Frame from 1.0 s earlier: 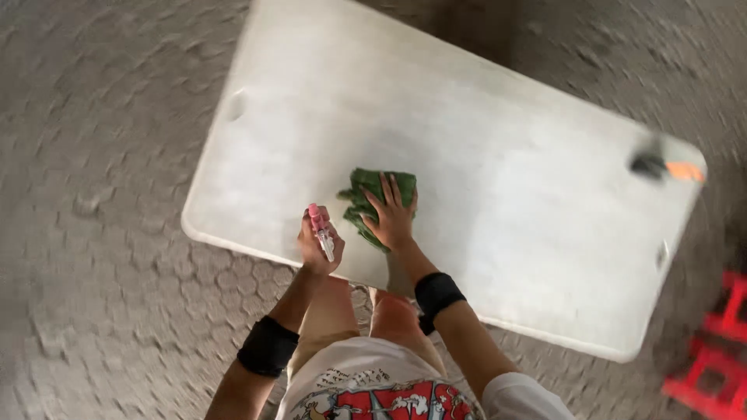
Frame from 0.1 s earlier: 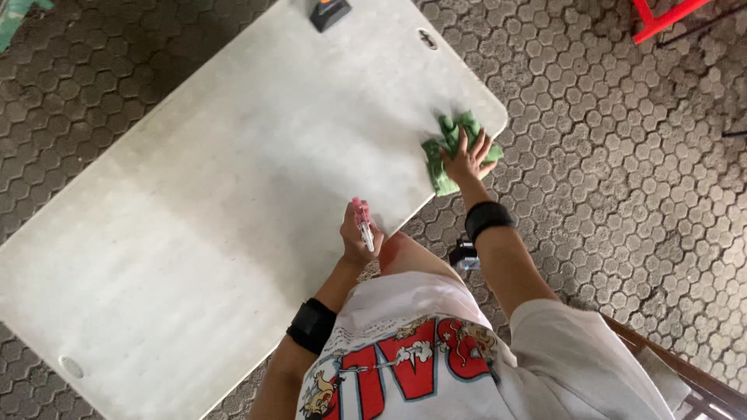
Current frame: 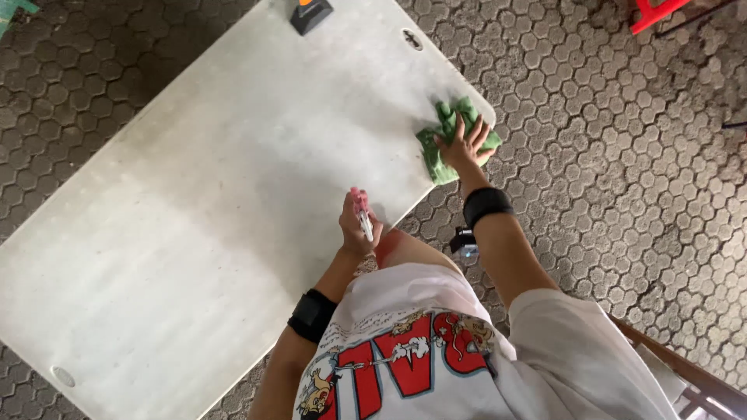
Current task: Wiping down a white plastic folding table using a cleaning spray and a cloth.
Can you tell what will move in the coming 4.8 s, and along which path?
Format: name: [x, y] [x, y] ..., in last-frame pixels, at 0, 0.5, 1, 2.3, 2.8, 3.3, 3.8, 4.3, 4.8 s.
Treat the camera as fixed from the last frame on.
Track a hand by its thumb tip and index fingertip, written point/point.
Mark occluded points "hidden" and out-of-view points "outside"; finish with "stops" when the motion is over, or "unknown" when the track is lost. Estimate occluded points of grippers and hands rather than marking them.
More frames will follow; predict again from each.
green cleaning cloth: [456, 141] [451, 108] [446, 116] [367, 169] [366, 176] [314, 184] [327, 186] [399, 131] [410, 134]
pink and white spray bottle: [362, 212] [360, 186] [368, 190] [300, 229] [295, 226] [232, 255] [264, 248] [306, 203] [311, 209]
left hand: [374, 217]/[360, 189] [374, 189]/[357, 160] [378, 196]/[373, 176] [316, 227]/[280, 214] [308, 225]/[272, 216] [250, 246]/[221, 248] [278, 235]/[253, 238] [320, 199]/[301, 194] [323, 207]/[305, 194]
right hand: [433, 138]/[459, 111] [427, 107]/[460, 74] [414, 120]/[444, 88] [340, 186]/[358, 142] [342, 202]/[353, 147] [312, 218]/[286, 168] [337, 213]/[302, 183] [394, 164]/[375, 121] [393, 164]/[393, 110]

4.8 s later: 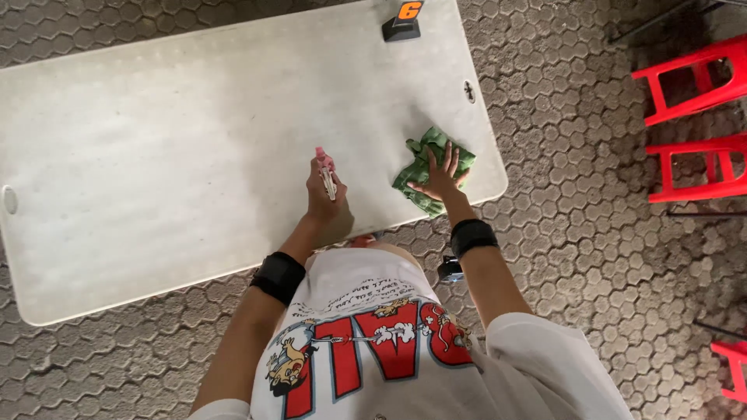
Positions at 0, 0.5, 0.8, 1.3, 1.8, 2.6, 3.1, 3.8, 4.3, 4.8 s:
green cleaning cloth: [433, 170] [396, 187] [382, 191] [379, 198] [385, 191] [448, 168] [453, 177] [443, 175] [418, 179] [413, 181]
pink and white spray bottle: [327, 174] [308, 183] [294, 186] [303, 191] [294, 189] [365, 156] [382, 161] [355, 149] [325, 149] [325, 151]
left hand: [337, 178]/[329, 158] [317, 191]/[312, 165] [303, 192]/[299, 171] [312, 198]/[305, 172] [301, 194]/[296, 169] [372, 166]/[373, 137] [393, 174]/[393, 144] [363, 162]/[366, 128] [335, 156]/[336, 133] [333, 159]/[329, 129]
right hand: [406, 187]/[429, 145] [367, 203]/[391, 164] [352, 207]/[378, 169] [351, 214]/[375, 177] [361, 215]/[377, 172] [417, 177]/[455, 144] [445, 168]/[472, 165] [447, 167]/[464, 190] [420, 167]/[442, 192] [400, 171]/[438, 190]

